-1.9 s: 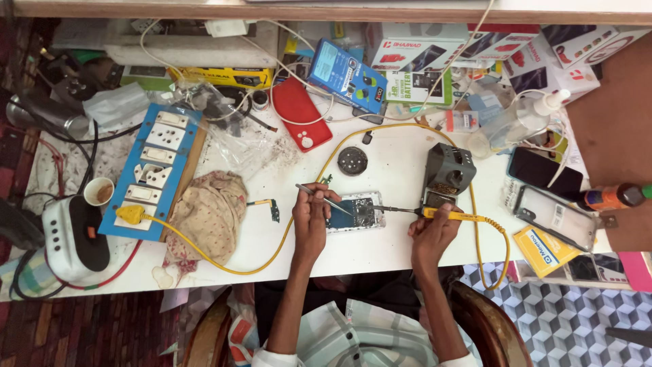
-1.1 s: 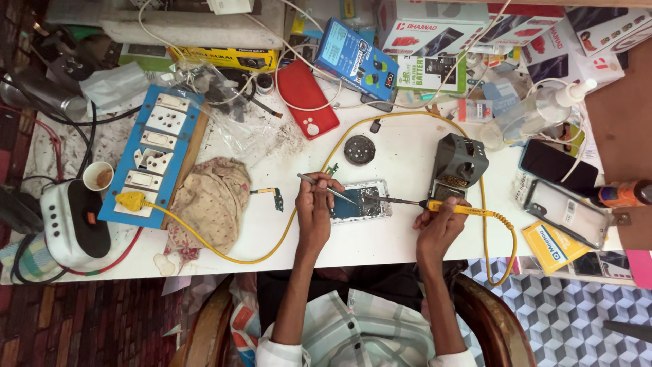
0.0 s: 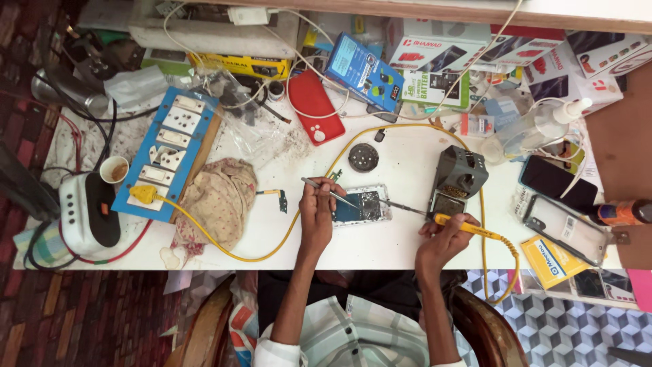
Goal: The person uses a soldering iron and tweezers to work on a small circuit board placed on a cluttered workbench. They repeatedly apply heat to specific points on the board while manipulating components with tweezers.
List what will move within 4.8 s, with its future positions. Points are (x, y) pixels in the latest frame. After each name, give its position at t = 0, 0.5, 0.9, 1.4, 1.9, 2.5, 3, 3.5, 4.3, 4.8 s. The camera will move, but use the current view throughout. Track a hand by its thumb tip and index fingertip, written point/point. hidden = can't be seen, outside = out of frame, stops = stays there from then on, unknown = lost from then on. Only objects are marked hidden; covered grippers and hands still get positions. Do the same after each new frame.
yellow soldering iron: (441, 219) (436, 214) (433, 213) (428, 212) (427, 214) (449, 214) (429, 210) (448, 218) stops
metal tweezers: (330, 193) (330, 193) (331, 194) (332, 194) (330, 195) (331, 195) (331, 199) (329, 202) (348, 193) (352, 199)
left hand: (326, 184)/(334, 185) (326, 184)/(335, 186) (326, 184)/(335, 186) (328, 185)/(336, 188) (327, 185)/(335, 187) (326, 186)/(334, 185) (326, 187)/(334, 189) (322, 194)/(331, 194) (344, 183)/(349, 183) (350, 190)/(355, 192)
right hand: (463, 217)/(453, 218) (455, 210)/(442, 212) (452, 207)/(439, 209) (446, 207)/(436, 209) (445, 209)/(435, 209) (471, 216)/(453, 207) (441, 212)/(436, 205) (465, 219)/(448, 215) (463, 214)/(445, 213) (468, 215)/(452, 215)

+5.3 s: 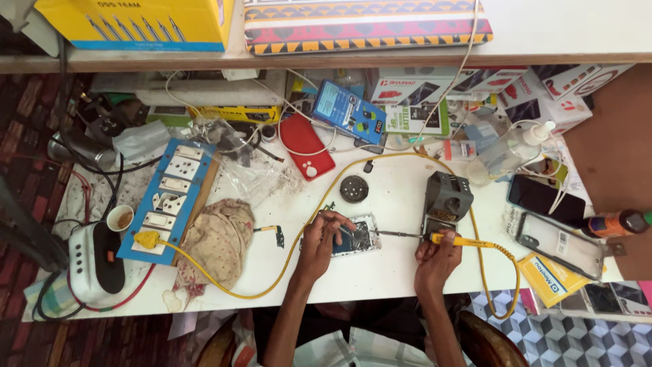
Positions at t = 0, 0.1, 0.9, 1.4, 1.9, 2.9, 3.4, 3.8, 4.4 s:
yellow soldering iron: (436, 239) (435, 239) (426, 239) stops
right hand: (453, 234)/(440, 234) (452, 232)/(438, 235) (437, 228)/(430, 237) (433, 230)/(427, 236) (438, 232)/(430, 238) (437, 232)/(429, 238) (433, 229)/(427, 237) (436, 229)/(429, 239) (440, 229)/(431, 240)

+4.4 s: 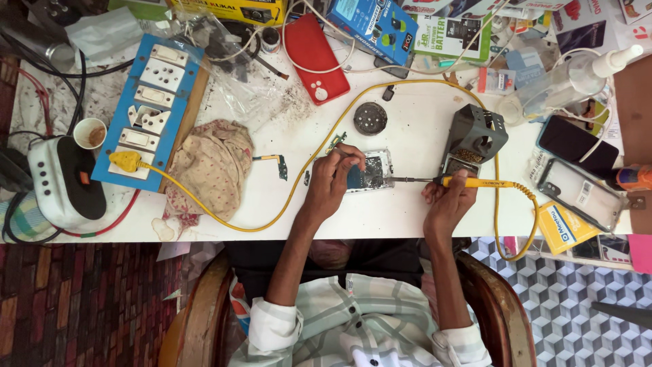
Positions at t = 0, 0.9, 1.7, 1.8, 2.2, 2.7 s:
yellow soldering iron: (447, 181) (441, 192) (447, 198) (452, 196) (456, 190) (462, 186)
right hand: (465, 171)/(451, 181) (460, 183)/(450, 184) (465, 190)/(456, 193) (474, 189)/(463, 191) (478, 183)/(467, 182) (482, 180)/(464, 181)

